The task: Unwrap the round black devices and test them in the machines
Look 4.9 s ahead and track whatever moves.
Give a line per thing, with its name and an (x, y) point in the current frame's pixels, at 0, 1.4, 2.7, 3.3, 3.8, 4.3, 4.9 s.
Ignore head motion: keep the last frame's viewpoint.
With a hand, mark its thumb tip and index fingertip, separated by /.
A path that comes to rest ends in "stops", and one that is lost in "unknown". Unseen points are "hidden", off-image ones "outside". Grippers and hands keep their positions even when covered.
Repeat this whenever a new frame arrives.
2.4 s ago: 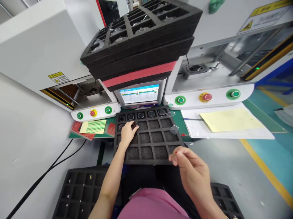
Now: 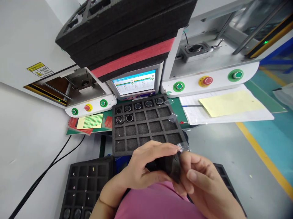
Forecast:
round black device: (170, 166) (163, 158) hidden (18, 203) (14, 218) hidden hidden
left hand: (174, 183)/(180, 150) (161, 172)/(166, 137) (161, 183)/(169, 169) (103, 177)/(116, 167) (87, 185)/(100, 168) outside/(121, 203) (201, 213)/(195, 184)
right hand: (186, 169)/(188, 179) (193, 161)/(185, 157) (162, 180)/(157, 180) (87, 190)/(87, 177) (78, 182)/(82, 182) outside outside/(202, 214)

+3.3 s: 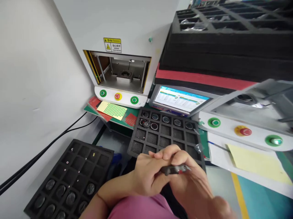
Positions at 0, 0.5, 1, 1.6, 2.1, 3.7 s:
round black device: (145, 123) (145, 123) (145, 123) (145, 123) (145, 123) (152, 125)
round black device: (174, 170) (154, 173) outside outside (220, 154) hidden
left hand: (176, 175)/(174, 170) (151, 174)/(158, 161) outside/(188, 213) outside (218, 158)/(216, 157) (166, 127)/(163, 125)
right hand: (208, 188)/(175, 169) (157, 168)/(155, 170) outside unknown

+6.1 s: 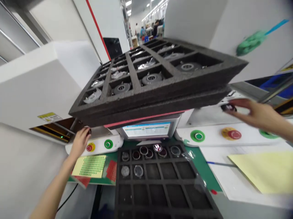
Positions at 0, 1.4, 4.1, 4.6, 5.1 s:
round black device: (149, 153) (144, 157) hidden hidden hidden
round black device: (88, 131) (143, 205) stops
left hand: (93, 135)/(94, 130) (147, 161)/(146, 154) unknown

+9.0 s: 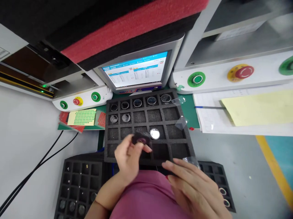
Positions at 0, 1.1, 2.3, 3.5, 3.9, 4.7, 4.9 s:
round black device: (141, 140) (152, 143) (153, 143) (140, 117) stops
round black device: (155, 133) (155, 133) (155, 133) (154, 133) (152, 135) (147, 138) (149, 141)
clear plastic film: (181, 123) (156, 151) (151, 143) hidden hidden hidden hidden
left hand: (143, 142)/(146, 142) (145, 137)/(157, 141) (154, 145)/(159, 138) (151, 132)/(151, 125) (156, 133)/(159, 132) (145, 131)/(156, 124) (147, 138)/(157, 126)
right hand: (175, 169)/(168, 167) (163, 147)/(172, 137) (157, 144)/(172, 134) (205, 141)/(218, 138) (198, 144)/(204, 138) (161, 141)/(167, 134) (154, 142)/(162, 134)

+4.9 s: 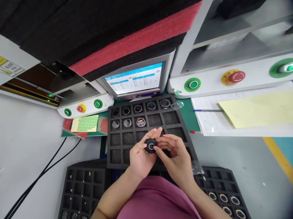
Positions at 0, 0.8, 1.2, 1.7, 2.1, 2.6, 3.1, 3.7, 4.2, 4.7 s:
round black device: (151, 145) (159, 160) (160, 165) (163, 164) (164, 166) (162, 159) (138, 139) (143, 141) (149, 143) (149, 144)
clear plastic film: (178, 105) (178, 105) (178, 105) (178, 105) (178, 105) (178, 105) (178, 105) (169, 144) (152, 146) (151, 144)
left hand: (148, 143)/(157, 130) (161, 165)/(169, 155) (163, 170)/(172, 160) (164, 169)/(174, 159) (167, 170)/(175, 162) (167, 166)/(173, 155) (140, 137)/(144, 137) (139, 137)/(148, 142) (138, 145)/(153, 136) (146, 146)/(152, 137)
right hand: (155, 146)/(163, 138) (169, 165)/(181, 159) (170, 165)/(176, 161) (175, 167)/(179, 166) (178, 167)/(178, 166) (177, 162)/(181, 158) (184, 110)/(198, 105) (175, 143)/(196, 134) (158, 149)/(175, 141) (156, 149)/(174, 141)

